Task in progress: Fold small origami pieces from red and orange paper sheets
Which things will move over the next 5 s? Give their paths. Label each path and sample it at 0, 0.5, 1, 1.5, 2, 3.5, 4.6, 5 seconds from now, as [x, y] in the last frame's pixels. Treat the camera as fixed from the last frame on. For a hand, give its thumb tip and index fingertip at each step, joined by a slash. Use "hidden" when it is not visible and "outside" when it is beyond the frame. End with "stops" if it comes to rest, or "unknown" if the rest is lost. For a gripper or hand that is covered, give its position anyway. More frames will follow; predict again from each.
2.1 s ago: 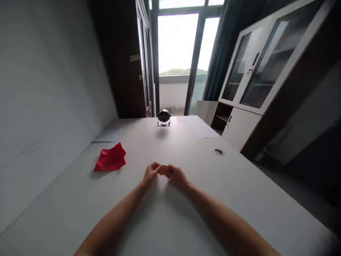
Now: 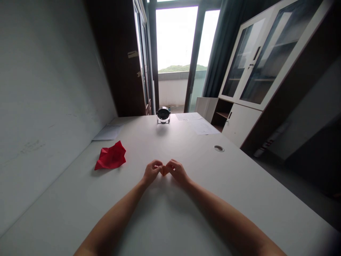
left hand: [163, 166]/[163, 166] [162, 165]/[162, 164] [161, 166]/[163, 166] [159, 167]/[160, 168] [160, 168]/[161, 168] [154, 160]/[155, 162] [161, 167]/[164, 167] [162, 166]/[164, 167]
right hand: [167, 167]/[168, 170] [168, 166]/[168, 167] [168, 166]/[167, 169] [168, 167]/[168, 170] [165, 173]/[161, 169] [169, 166]/[169, 168] [170, 167]/[168, 165] [167, 167]/[169, 169]

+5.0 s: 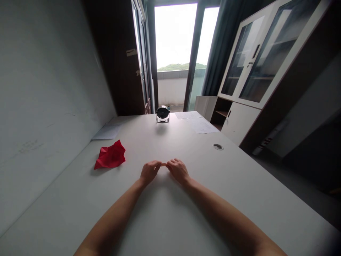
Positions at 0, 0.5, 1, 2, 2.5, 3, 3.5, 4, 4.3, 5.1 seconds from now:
orange origami paper: [164, 164] [164, 168] [162, 166] [164, 165] [163, 162] [160, 160] [159, 159] [159, 158] [160, 158] [191, 148]
left hand: [162, 164]/[164, 166] [162, 168]/[161, 171] [161, 166]/[159, 169] [161, 166]/[159, 169] [158, 160]/[160, 160] [155, 159]/[156, 161] stops
right hand: [167, 166]/[168, 168] [164, 168]/[167, 171] [166, 166]/[168, 168] [168, 165]/[169, 168] [168, 166]/[169, 170] [168, 164]/[169, 168] [170, 161]/[170, 166] [170, 161]/[170, 164] [170, 162]/[170, 165] [200, 150]/[199, 152]

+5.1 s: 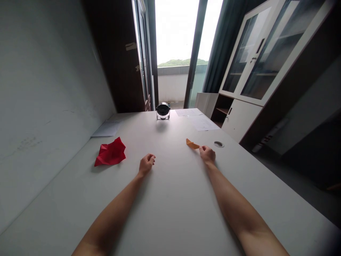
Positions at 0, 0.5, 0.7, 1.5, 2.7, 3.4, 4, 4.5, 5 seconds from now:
orange origami paper: [192, 145] [201, 144] stops
red paper sheet: [111, 153] [111, 153] [111, 153] [107, 150] [107, 149] [159, 151] [164, 157] stops
left hand: [154, 157]/[155, 159] [152, 157]/[154, 158] [141, 152]/[143, 153] [117, 152]/[111, 150] [113, 155]/[112, 153] [161, 167]/[164, 166] [159, 167]/[163, 168] [156, 165]/[155, 154] [155, 164]/[153, 153]
right hand: [201, 147]/[200, 149] [206, 147]/[207, 150] [198, 147]/[199, 151] [191, 148]/[193, 154] [191, 149]/[192, 154] [189, 149]/[191, 154] [171, 159]/[168, 159] [171, 163]/[169, 156] [170, 165]/[169, 153]

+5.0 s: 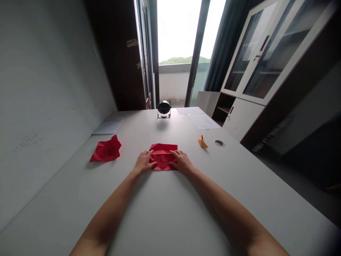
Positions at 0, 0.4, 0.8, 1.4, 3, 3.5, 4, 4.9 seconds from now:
left hand: [156, 162]/[154, 151] [155, 161]/[154, 150] [154, 156]/[155, 150] [151, 151]/[153, 148] [149, 151]/[149, 156] [157, 154]/[157, 158] [153, 152]/[154, 155] [154, 152]/[152, 153]
right hand: [170, 162]/[170, 151] [173, 160]/[172, 156] [174, 157]/[174, 157] [174, 155]/[172, 155] [171, 160]/[170, 158] [168, 165]/[166, 152] [170, 162]/[169, 160] [173, 157]/[173, 156]

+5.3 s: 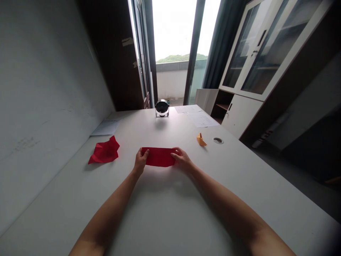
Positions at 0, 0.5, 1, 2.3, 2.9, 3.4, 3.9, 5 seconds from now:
red paper sheet: [159, 156] [160, 157] [161, 155] [163, 157] [167, 155] [166, 154] [164, 155] [160, 161]
left hand: [150, 150]/[149, 151] [149, 151]/[148, 151] [149, 151]/[147, 148] [155, 157]/[155, 155] [158, 157]/[160, 157] [160, 160]/[159, 151] [160, 158]/[163, 157] [158, 157]/[161, 155]
right hand: [172, 154]/[172, 152] [172, 153]/[172, 152] [173, 152]/[172, 147] [172, 155]/[171, 148] [172, 153]/[172, 147] [172, 152]/[172, 146] [171, 154]/[170, 148] [168, 157]/[165, 154]

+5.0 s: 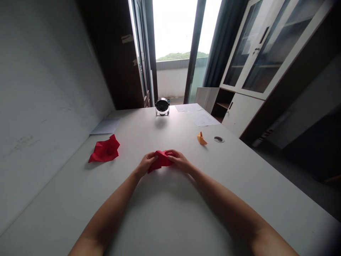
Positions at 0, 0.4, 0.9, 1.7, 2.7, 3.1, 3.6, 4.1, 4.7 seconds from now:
red paper sheet: [161, 160] [159, 160] [160, 163] [160, 168] [160, 161] [160, 161] [161, 160] [157, 144] [169, 152]
left hand: [159, 156]/[161, 154] [159, 155]/[160, 156] [160, 156]/[160, 158] [161, 158]/[161, 161] [155, 153]/[153, 159] [156, 153]/[156, 157] [155, 153]/[156, 157] [152, 150]/[152, 152] [167, 161]/[167, 162]
right hand: [169, 156]/[165, 153] [165, 161]/[163, 159] [167, 159]/[165, 163] [165, 161]/[166, 165] [172, 153]/[173, 158] [173, 153]/[173, 156] [174, 151]/[174, 154] [172, 152]/[171, 152] [167, 160]/[169, 163]

